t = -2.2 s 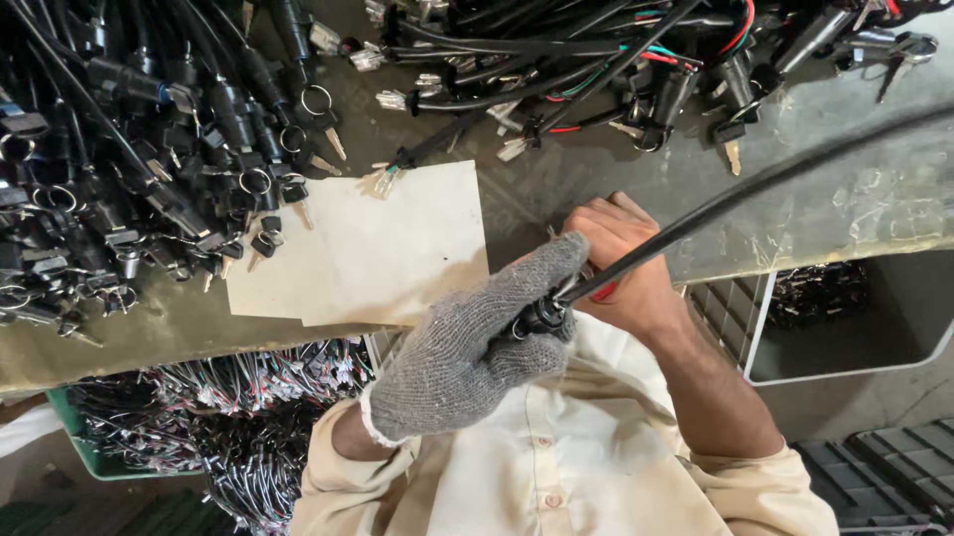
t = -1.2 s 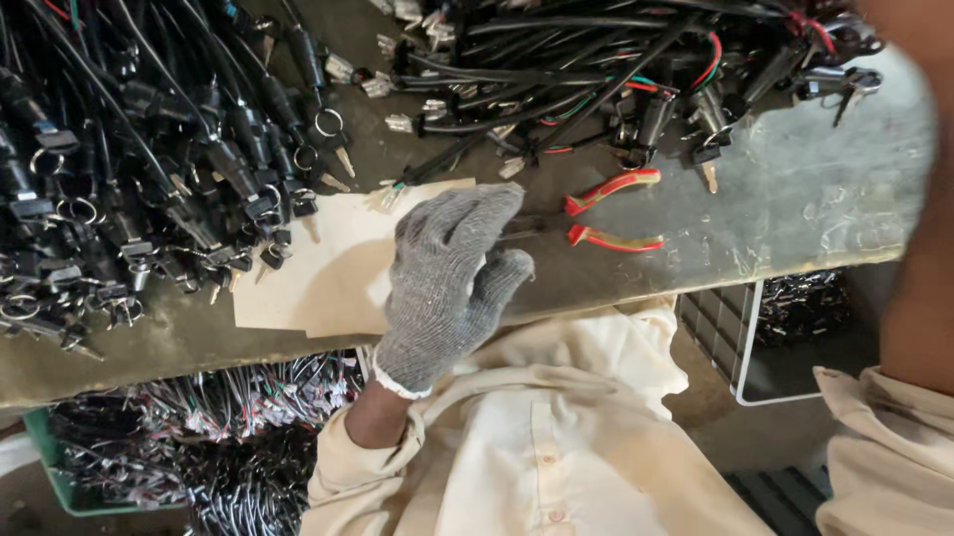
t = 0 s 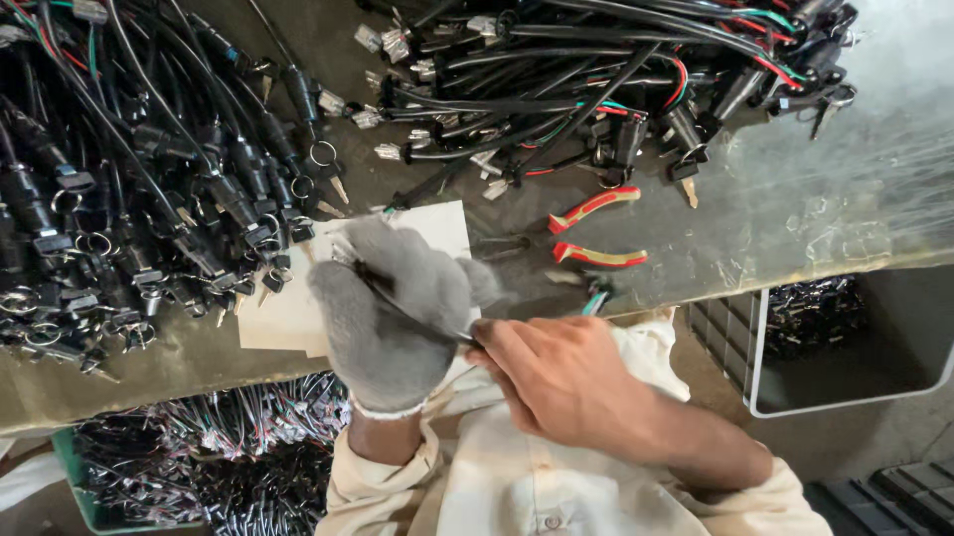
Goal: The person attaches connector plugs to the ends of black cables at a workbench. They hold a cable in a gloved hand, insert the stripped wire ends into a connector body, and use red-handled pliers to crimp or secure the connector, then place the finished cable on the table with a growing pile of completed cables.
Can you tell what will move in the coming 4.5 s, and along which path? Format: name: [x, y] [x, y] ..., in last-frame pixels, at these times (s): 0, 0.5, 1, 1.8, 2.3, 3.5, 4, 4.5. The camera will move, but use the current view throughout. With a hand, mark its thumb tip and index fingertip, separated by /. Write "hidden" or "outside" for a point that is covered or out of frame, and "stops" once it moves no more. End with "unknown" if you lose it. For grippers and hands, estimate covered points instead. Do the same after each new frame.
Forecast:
red-handled pliers: [569, 238] [569, 238] [569, 238] [569, 238] [569, 238] [615, 238] [569, 296] [567, 301]
black cable with key switch: [455, 337] [635, 438] [493, 229] [465, 270] [506, 264] [547, 237] [585, 278] [563, 257]
left hand: [348, 291]/[439, 286] [615, 443]/[626, 430] [481, 281]/[521, 259] [537, 309]/[506, 255] [550, 329]/[557, 270] [496, 288]/[511, 260] [521, 352]/[518, 289] [539, 334]/[507, 255]
right hand: [487, 361]/[495, 340] [747, 461]/[738, 460] [621, 239]/[564, 193] [547, 303]/[539, 261] [553, 315]/[530, 305] [606, 263]/[611, 222] [536, 282]/[580, 269] [545, 297]/[563, 272]

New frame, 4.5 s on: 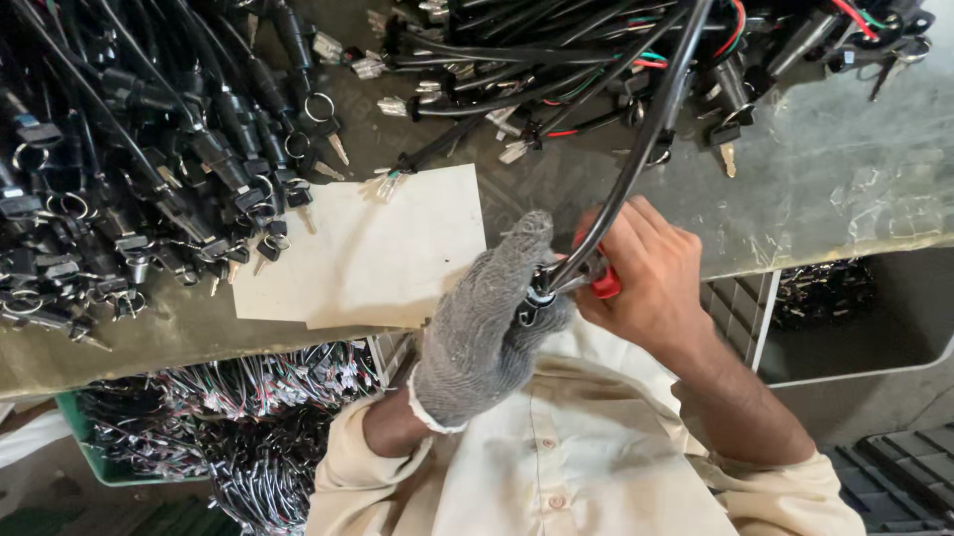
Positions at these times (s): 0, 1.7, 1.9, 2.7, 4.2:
red-handled pliers: [596, 274] [587, 206] [601, 210] stops
black cable with key switch: [599, 226] [272, 224] [137, 148] hidden hidden
left hand: [563, 308]/[538, 223] [355, 238]/[272, 159] [248, 175]/[73, 140] [588, 286]/[592, 215] [679, 436]/[676, 431]
right hand: [566, 267]/[589, 241] [549, 242]/[597, 177] [682, 94]/[722, 35] outside outside

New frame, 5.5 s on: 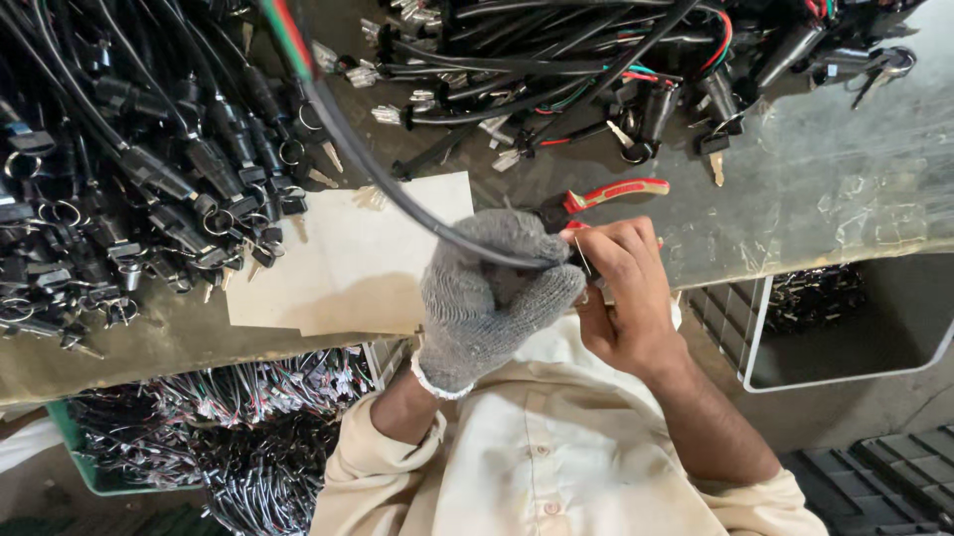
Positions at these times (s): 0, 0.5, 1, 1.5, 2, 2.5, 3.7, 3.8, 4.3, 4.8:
red-handled pliers: [581, 205] [581, 205] [581, 205] [581, 205] [681, 239] [601, 274] [584, 286] [598, 310] [574, 265] [599, 211]
black cable with key switch: [462, 243] [505, 228] [475, 314] [512, 189] [599, 233] [609, 250] [594, 238] [615, 287] [583, 222] hidden
left hand: [572, 287]/[534, 233] [570, 286]/[552, 222] [556, 370]/[584, 329] [539, 261]/[545, 209] [548, 301]/[563, 272] [528, 328]/[541, 233] [535, 309]/[522, 227] [548, 361]/[554, 273] [514, 288]/[499, 233] [393, 219]/[297, 156]
right hand: [584, 285]/[576, 236] [575, 275]/[560, 275] [572, 343]/[521, 286] [554, 300]/[588, 217] [618, 263]/[626, 213] [554, 264]/[611, 248] [554, 279]/[580, 259] [531, 281]/[571, 266] [545, 269]/[568, 225] unknown

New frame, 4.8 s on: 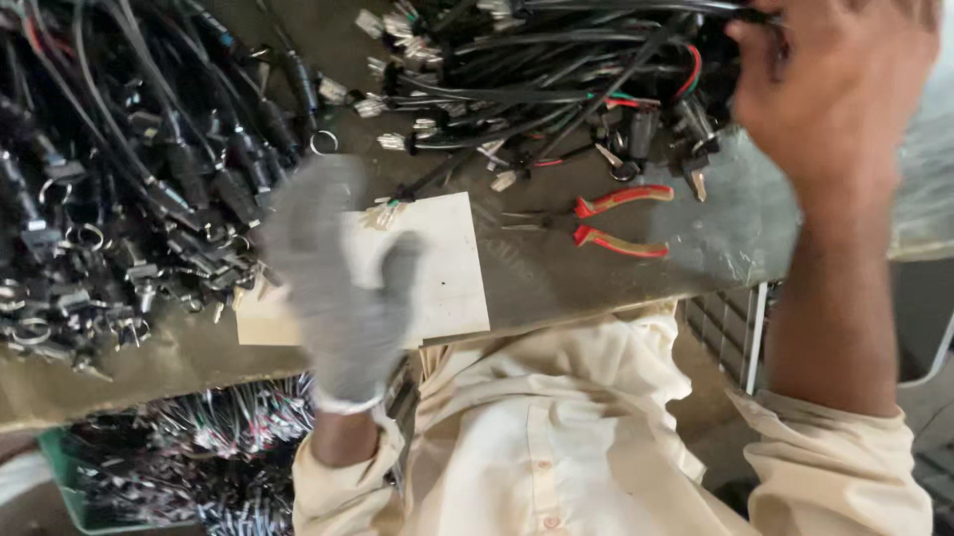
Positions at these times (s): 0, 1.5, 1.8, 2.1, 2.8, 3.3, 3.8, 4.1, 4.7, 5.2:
red-handled pliers: [590, 222] [590, 222] [590, 222] [590, 222] [590, 222] [590, 222] [590, 222] [590, 222] [590, 222] [780, 222]
black cable with key switch: hidden [482, 279] [709, 411] [676, 363] [503, 296] [513, 290] [504, 279] [494, 329] [477, 207] [586, 244]
left hand: [410, 229]/[325, 174] [513, 316]/[539, 286] [669, 434]/[675, 422] [653, 373]/[630, 356] [556, 317]/[525, 269] [590, 320]/[569, 257] [586, 333]/[603, 282] [575, 362]/[597, 322] [515, 281]/[532, 240] [562, 327]/[565, 271]

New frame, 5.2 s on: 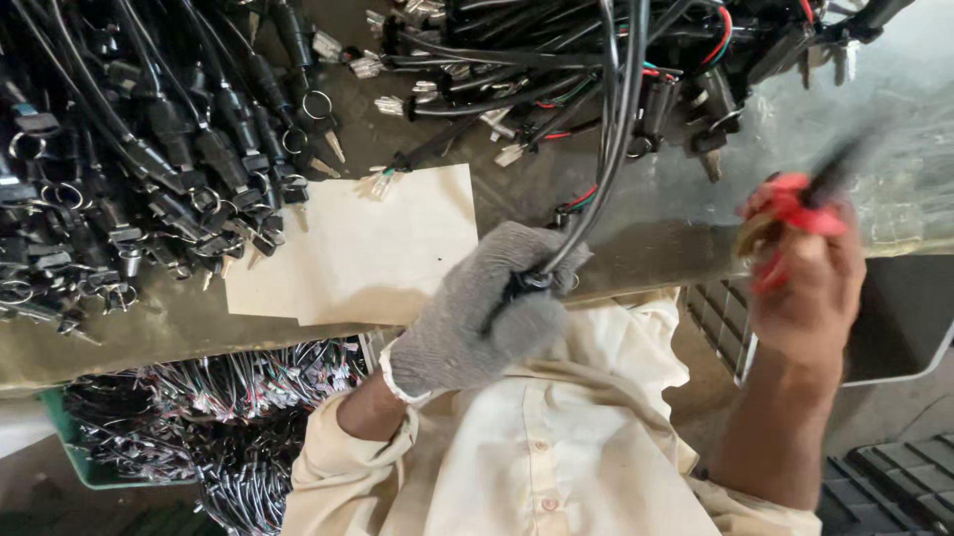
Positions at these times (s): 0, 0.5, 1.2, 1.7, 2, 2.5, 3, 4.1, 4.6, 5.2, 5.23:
red-handled pliers: [794, 208] [627, 283] [617, 291] [610, 300] [624, 275] [648, 236] [775, 168] stops
black cable with key switch: [584, 223] [646, 265] [640, 237] [645, 238] [661, 277] [517, 250] hidden hidden hidden hidden hidden
black cable with key switch: [605, 141] [605, 141] [605, 141] [605, 141] [605, 141] [605, 141] [612, 136] [520, 335] [475, 280] [740, 369] [713, 336]
left hand: [554, 310]/[561, 252] [597, 350]/[590, 238] [568, 314]/[556, 241] [568, 307]/[572, 237] [583, 357]/[600, 261] [512, 260]/[494, 202] [552, 280]/[542, 201] [540, 259]/[578, 258] [538, 344]/[555, 322] [634, 357]/[638, 326] [622, 338]/[625, 305]
right hand: [766, 245]/[751, 209] [588, 261]/[632, 248] [594, 281]/[620, 258] [577, 294]/[605, 263] [561, 266]/[608, 255] [607, 222]/[666, 196] [601, 168]/[585, 170] [545, 375]/[500, 336] [575, 340]/[608, 309] outside/[932, 354] outside/[951, 325]

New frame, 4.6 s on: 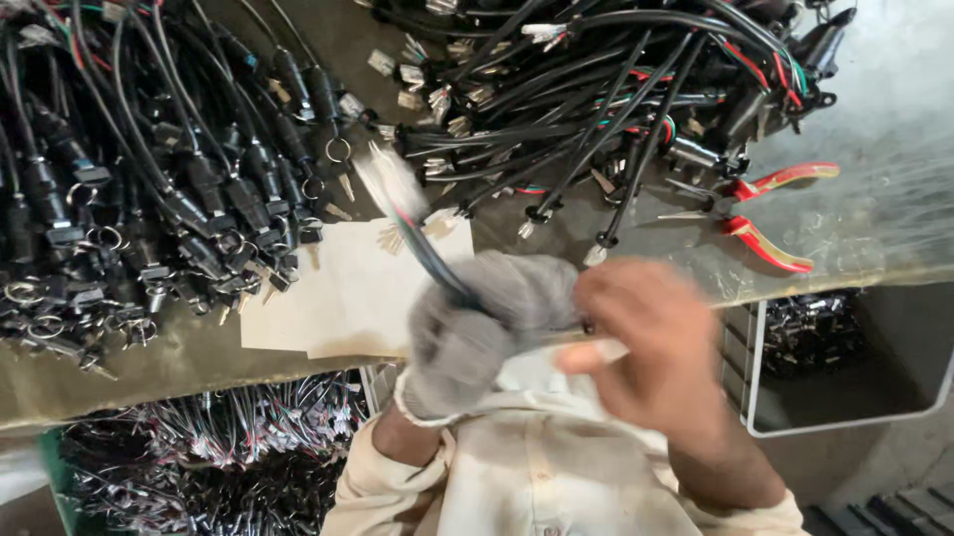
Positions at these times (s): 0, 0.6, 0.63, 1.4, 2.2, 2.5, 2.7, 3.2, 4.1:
red-handled pliers: [745, 208] [745, 208] [745, 208] [745, 208] [745, 208] [745, 208] [745, 208] [745, 208] [641, 314]
black cable with key switch: [477, 302] [717, 385] [690, 354] [464, 327] [494, 304] [494, 300] [484, 314] [550, 217] [642, 302]
left hand: [533, 360]/[548, 341] [621, 375]/[624, 347] [611, 358]/[611, 328] [539, 334]/[523, 301] [566, 307]/[566, 277] [562, 342]/[579, 291] [555, 345]/[577, 301] [563, 312]/[576, 271] [602, 376]/[599, 293]
right hand: [566, 357]/[594, 330] [926, 410]/[883, 366] [940, 393]/[893, 338] [572, 310]/[571, 273] [578, 307]/[561, 283] [574, 325]/[547, 304] [557, 344]/[545, 326] [576, 307]/[582, 278] [613, 318]/[617, 288]

